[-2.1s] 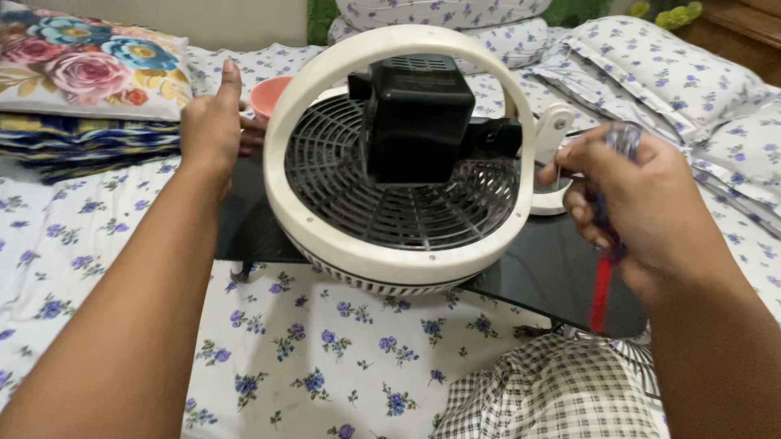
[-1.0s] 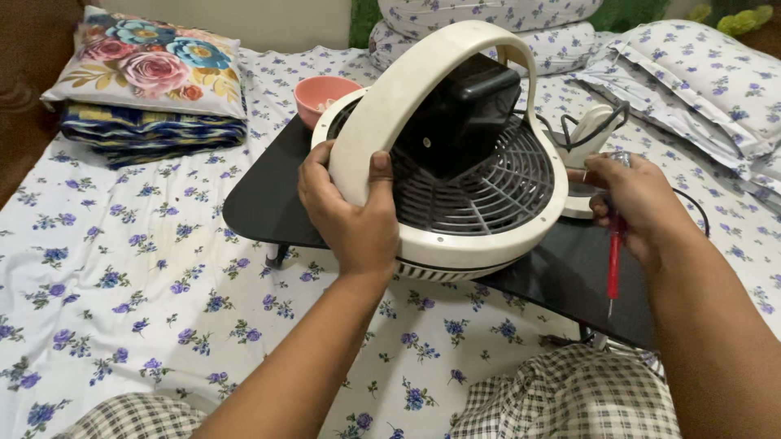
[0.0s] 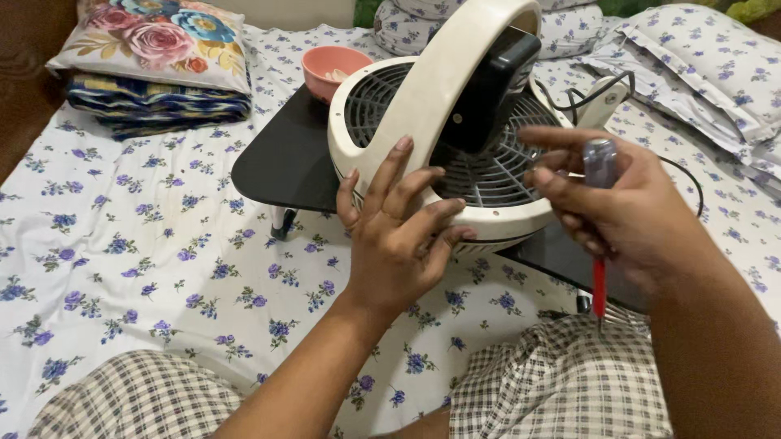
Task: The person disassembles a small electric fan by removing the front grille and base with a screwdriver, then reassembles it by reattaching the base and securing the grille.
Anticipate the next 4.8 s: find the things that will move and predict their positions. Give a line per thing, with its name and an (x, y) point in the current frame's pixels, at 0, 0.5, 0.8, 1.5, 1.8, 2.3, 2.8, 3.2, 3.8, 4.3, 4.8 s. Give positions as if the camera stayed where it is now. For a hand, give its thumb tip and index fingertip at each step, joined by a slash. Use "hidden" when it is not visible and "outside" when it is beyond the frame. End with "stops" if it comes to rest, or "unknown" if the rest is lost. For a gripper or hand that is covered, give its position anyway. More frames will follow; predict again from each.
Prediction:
red screwdriver with clear handle: (599, 232) (575, 231) (541, 199) (528, 185) (516, 177) (516, 182) (488, 195) (488, 185) (496, 182) (493, 179) (487, 167)
left hand: (466, 227)/(458, 216) (460, 218)/(454, 211) (456, 212)/(449, 206) (450, 213)/(445, 204) (452, 215)/(444, 206) (452, 213)/(441, 205) (428, 143)/(368, 79) (438, 112)/(391, 82) (440, 118)/(391, 72) (444, 116)/(398, 74) (429, 112)/(387, 70)
right hand: (535, 181)/(527, 150) (504, 202)/(506, 193) (493, 205)/(491, 193) (492, 206)/(500, 197) (483, 208)/(502, 198) (485, 210)/(492, 199) (485, 215)/(483, 176) (482, 196)/(482, 167) (472, 194)/(477, 174) (478, 196)/(481, 178) (472, 195)/(468, 186)

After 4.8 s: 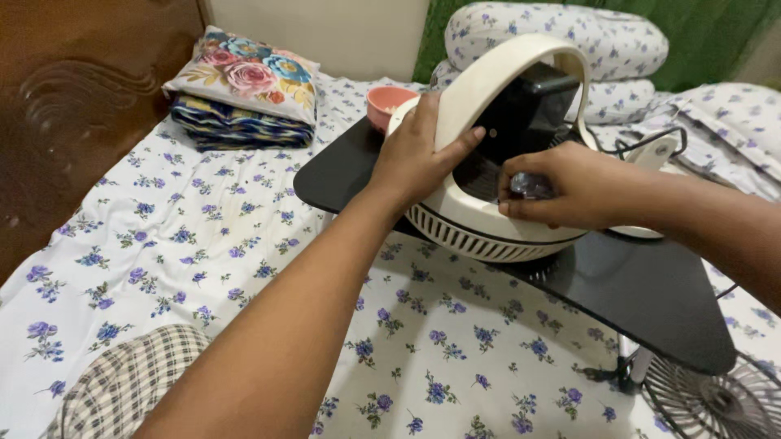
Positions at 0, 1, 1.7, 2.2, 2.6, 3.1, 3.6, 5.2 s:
red screwdriver with clear handle: (532, 188) (596, 109) (573, 119) (567, 115) (574, 118) (568, 110) (565, 117) hidden
left hand: (481, 133)/(447, 97) (520, 215)/(498, 197) (526, 216)/(503, 195) (526, 214)/(504, 192) (522, 217)/(503, 194) (524, 219)/(503, 195) (520, 218)/(501, 194) (474, 136)/(448, 98)
right hand: (515, 212)/(512, 206) (704, 9)/(659, 63) outside/(606, 52) outside/(581, 45) outside/(597, 19) outside/(583, 1) outside/(574, 4) unknown

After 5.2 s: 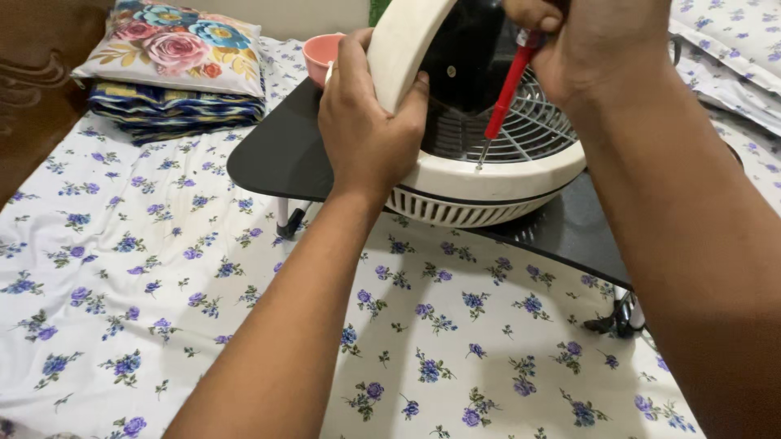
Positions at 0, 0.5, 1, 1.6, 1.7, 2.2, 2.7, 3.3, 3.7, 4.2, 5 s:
red screwdriver with clear handle: hidden hidden (536, 37) (512, 22) (510, 19) outside (537, 13) (528, 14) (526, 21) (514, 17) (505, 8)
left hand: (419, 78)/(380, 33) (410, 89)/(377, 33) (413, 90)/(379, 31) (456, 50)/outside (482, 18)/outside (517, 18)/(535, 4) (548, 9)/(552, 6) (534, 19)/(528, 13) (522, 20)/(549, 38) (517, 20)/(532, 15) (514, 18)/(535, 0)

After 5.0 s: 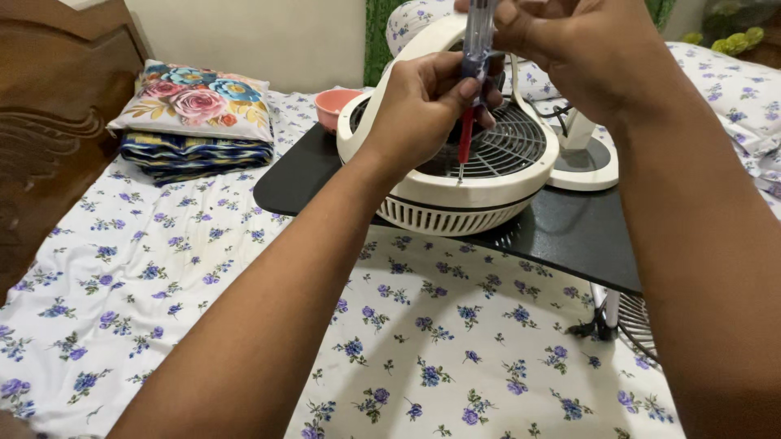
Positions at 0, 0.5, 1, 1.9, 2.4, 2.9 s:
red screwdriver with clear handle: (472, 76) (493, 81) (496, 81) (496, 82) (488, 86) (482, 87)
left hand: (481, 81)/(498, 68) (495, 78)/(501, 79) (493, 92)/(495, 91) (509, 113)/(497, 101) (485, 103)/(507, 118) (476, 127)/(489, 130)
right hand: (499, 19)/(498, 12) (484, 25)/(497, 27) (497, 37)/(504, 11) (457, 11)/outside (475, 36)/(478, 30) (458, 10)/(459, 25)

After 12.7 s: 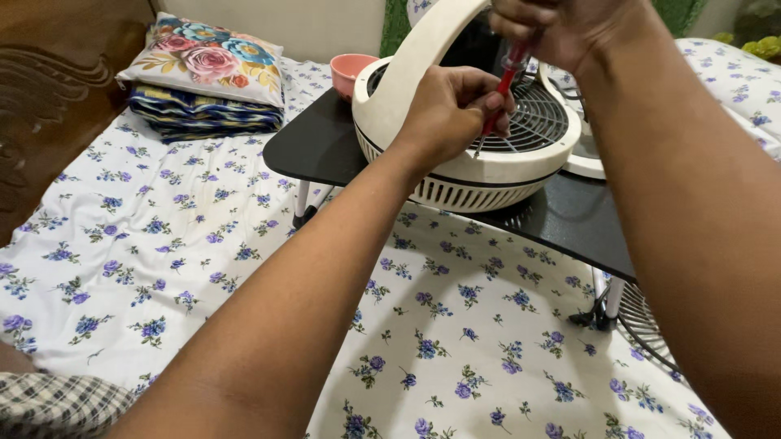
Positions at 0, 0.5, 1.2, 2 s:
left hand: (503, 95)/(508, 101) (515, 122)/(507, 114) (500, 112)/(498, 113) (495, 121)/(499, 119)

